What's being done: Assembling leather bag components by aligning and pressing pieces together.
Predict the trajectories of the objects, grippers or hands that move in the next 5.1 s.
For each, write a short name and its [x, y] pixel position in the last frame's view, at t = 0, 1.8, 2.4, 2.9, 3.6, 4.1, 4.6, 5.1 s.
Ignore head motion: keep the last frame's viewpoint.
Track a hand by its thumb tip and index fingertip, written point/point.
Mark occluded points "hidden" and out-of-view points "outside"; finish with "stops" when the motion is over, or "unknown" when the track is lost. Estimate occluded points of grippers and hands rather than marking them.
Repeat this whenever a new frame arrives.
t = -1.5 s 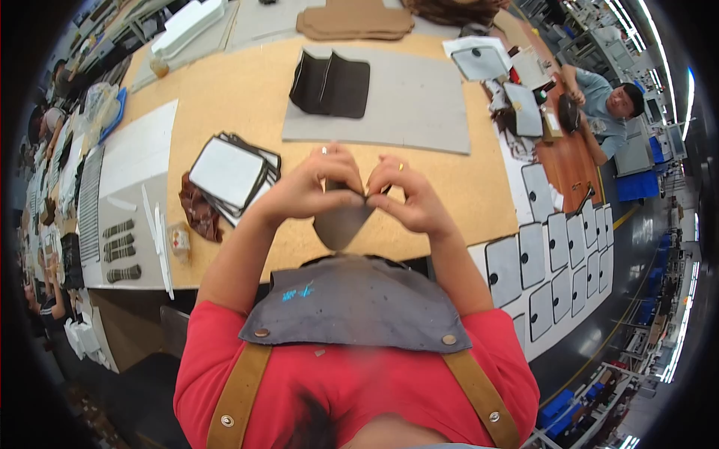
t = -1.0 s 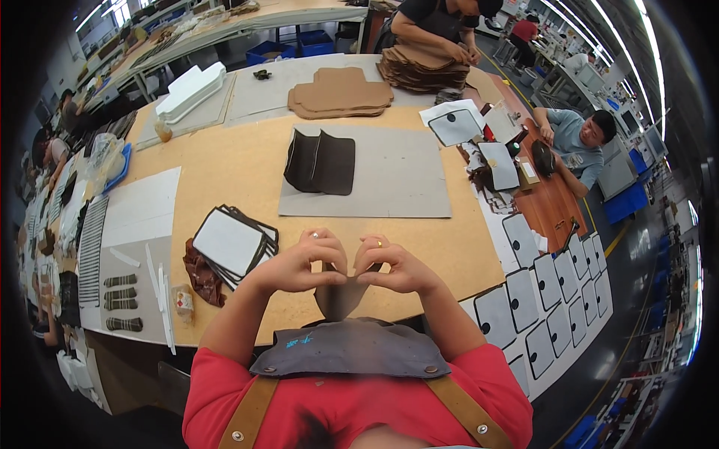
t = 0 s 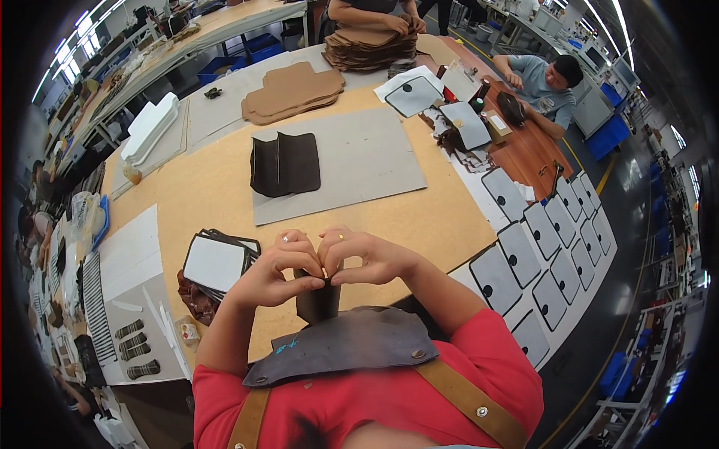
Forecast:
dark leather assembled pouch panel: [318, 301] [318, 263] [320, 270] [336, 281] [337, 280] [336, 281] [327, 155] [320, 158]
left hand: [321, 287]/[316, 281] [278, 285]/[279, 280] [304, 283]/[316, 294] [312, 282]/[314, 271] [304, 278]/[307, 266] [282, 285]/[282, 278] [298, 286]/[295, 274] [297, 282]/[293, 271]
right hand: [334, 284]/[334, 277] [371, 286]/[364, 283] [344, 254]/[343, 248] [341, 271]/[326, 258] [384, 267]/[372, 255] [349, 267]/[346, 259] [344, 157]/[346, 153] [370, 208]/[372, 205]

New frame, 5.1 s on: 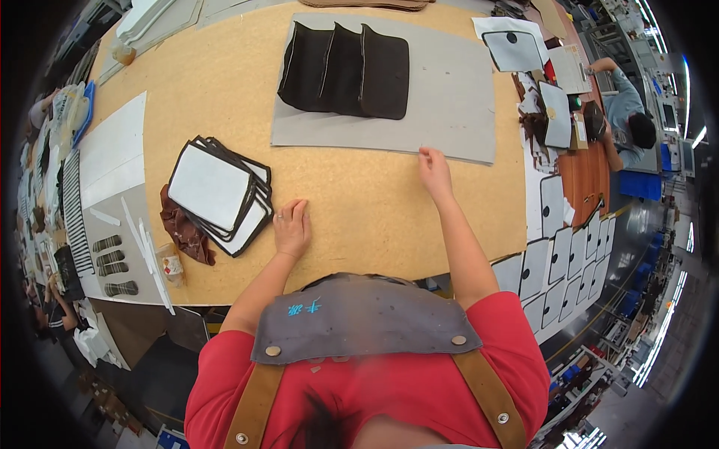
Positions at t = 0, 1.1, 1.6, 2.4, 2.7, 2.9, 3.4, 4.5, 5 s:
dark leather panel with gray lining and black dot: [506, 277] [520, 318] [504, 313] [386, 312] [389, 314] [398, 313] [432, 307] [475, 256] [475, 230]
white-lined leather panel with dark border: [210, 186] [210, 186] [210, 186] [209, 178] [212, 176] [209, 176] [193, 143] [297, 244] [297, 244]
left hand: [306, 216]/[304, 202] [327, 246]/[332, 243] [331, 247]/[333, 244] [241, 196]/[237, 191] [249, 192]/[242, 186] [244, 185]/[238, 182] [203, 205]/[209, 199] [366, 211]/[363, 196] [371, 203]/[367, 196]
right hand: [418, 157]/[420, 151] [480, 279]/[490, 274] [492, 264]/[493, 261] [408, 251]/[402, 235] [407, 251]/[407, 236] [408, 249]/[407, 239] [430, 240]/[430, 234] [379, 206]/[379, 200] [378, 205]/[375, 202]

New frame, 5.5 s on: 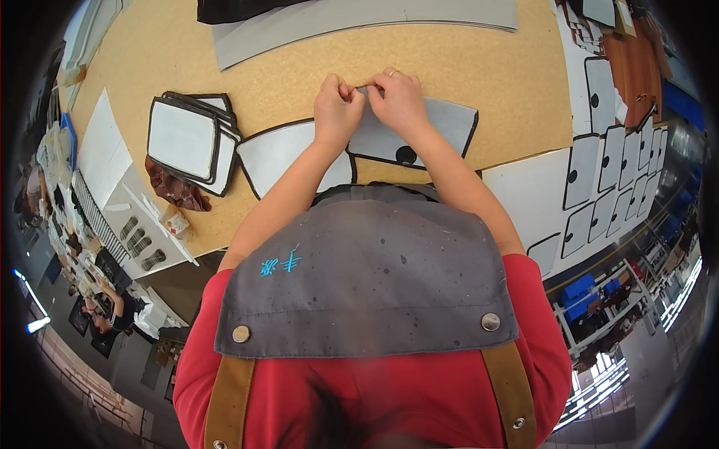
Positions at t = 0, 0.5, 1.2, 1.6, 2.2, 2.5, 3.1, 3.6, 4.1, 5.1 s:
dark leather panel with gray lining and black dot: [412, 130] [410, 127] [410, 129] [410, 128] [410, 129] [410, 127] [405, 124] [403, 130] [431, 136] [415, 197]
left hand: [355, 92]/[345, 95] [349, 99]/[344, 85] [350, 99]/[354, 82] [351, 98]/[359, 84] [344, 97]/[353, 84] [348, 111]/[357, 91] [350, 88]/[351, 76] [441, 110]/[445, 97] [439, 122]/[437, 113] [416, 159]/[408, 149]
right hand: [368, 90]/[366, 89] [369, 85]/[373, 76] [381, 104]/[368, 84] [385, 103]/[368, 83] [385, 101]/[367, 83] [387, 101]/[369, 83] [461, 115]/[471, 108] [449, 116]/[463, 112] [455, 127]/[463, 124] [467, 170]/[474, 168]

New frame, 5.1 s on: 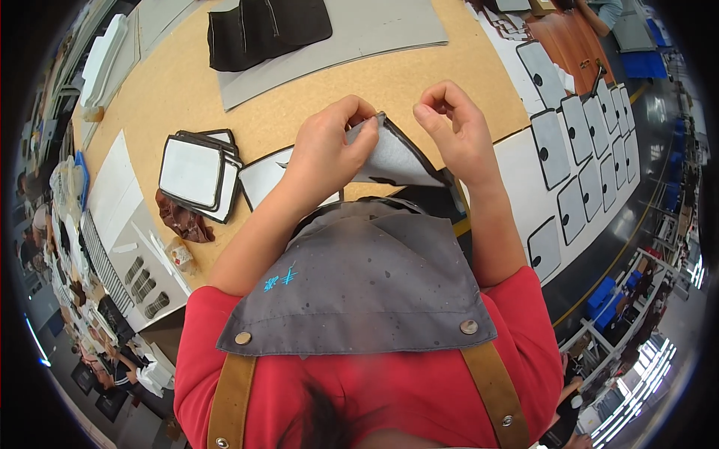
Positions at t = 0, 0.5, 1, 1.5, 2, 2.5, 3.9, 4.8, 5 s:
dark leather panel with gray lining and black dot: [380, 157] [366, 157] [372, 174] [373, 175] [372, 150] [357, 138] [343, 190] [330, 176] [327, 175]
left hand: [371, 122]/[366, 120] [375, 139]/[369, 140] [379, 143]/[371, 144] [378, 145]/[371, 147] [375, 132]/[370, 134] [331, 118]/[337, 119] [292, 203]/[294, 190] [287, 194]/[279, 180] [285, 192]/[277, 176]
right hand: [409, 116]/[416, 116] [390, 121]/[390, 132] [387, 129]/[389, 136] [386, 136]/[389, 144] [387, 127]/[391, 130] [400, 144]/[400, 124] [377, 149]/[374, 141] [372, 142]/[369, 137] [369, 138]/[366, 134]

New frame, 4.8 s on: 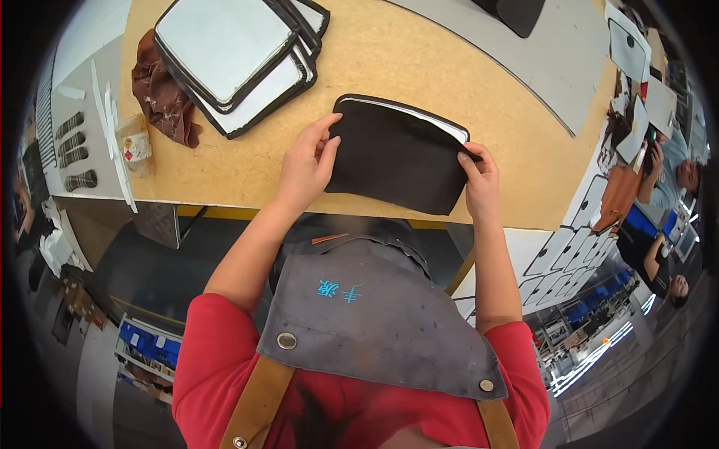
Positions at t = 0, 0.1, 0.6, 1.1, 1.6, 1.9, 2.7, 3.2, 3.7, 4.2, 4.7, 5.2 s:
left hand: [334, 141]/[335, 119] [335, 138]/[338, 113] [340, 139]/[345, 110] [342, 140]/[344, 111] [343, 140]/[345, 113] [326, 139]/[329, 122] [354, 155]/[359, 118] [363, 149]/[372, 112] [375, 155]/[382, 113] [394, 163]/[408, 126] [404, 171]/[424, 137] [401, 168]/[426, 135]
right hand: [458, 156]/[458, 147] [459, 151]/[459, 142] [463, 156]/[465, 145] [464, 154]/[466, 144] [466, 156]/[468, 146] [466, 156]/[468, 146] [462, 158]/[462, 149] [455, 150]/[453, 144] [451, 148]/[449, 142] [445, 148]/[443, 144] [444, 144]/[442, 142] [456, 146]/[453, 154]

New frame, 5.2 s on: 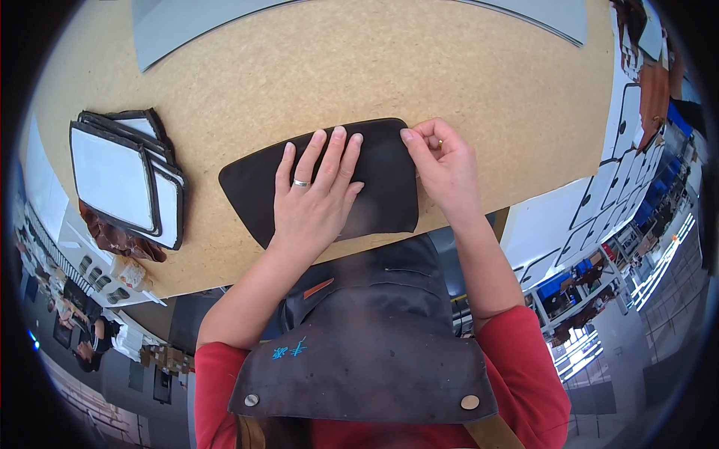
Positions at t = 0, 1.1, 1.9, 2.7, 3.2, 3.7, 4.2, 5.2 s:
dark leather panel with gray lining and black dot: [326, 183] [322, 182] [332, 192] [348, 183] [341, 187] [336, 169] [328, 155] [318, 156]
white-lined leather panel with dark border: hidden [394, 224] [324, 253] [357, 236] [352, 244] [338, 232] [347, 212] [338, 200]
left hand: [353, 187]/[358, 140] [372, 165]/[387, 126] [301, 207]/[277, 172] [320, 196]/[294, 158] [294, 180]/[274, 152] [292, 178]/[263, 152] [299, 154]/[272, 127] [284, 153]/[256, 127]
right hand: [406, 133]/[408, 143] [436, 145]/[437, 158] [338, 190]/[313, 169] [403, 163]/[375, 128] [393, 153]/[371, 120] [311, 179]/[288, 146] [336, 144]/[322, 109] [357, 128]/[339, 96]

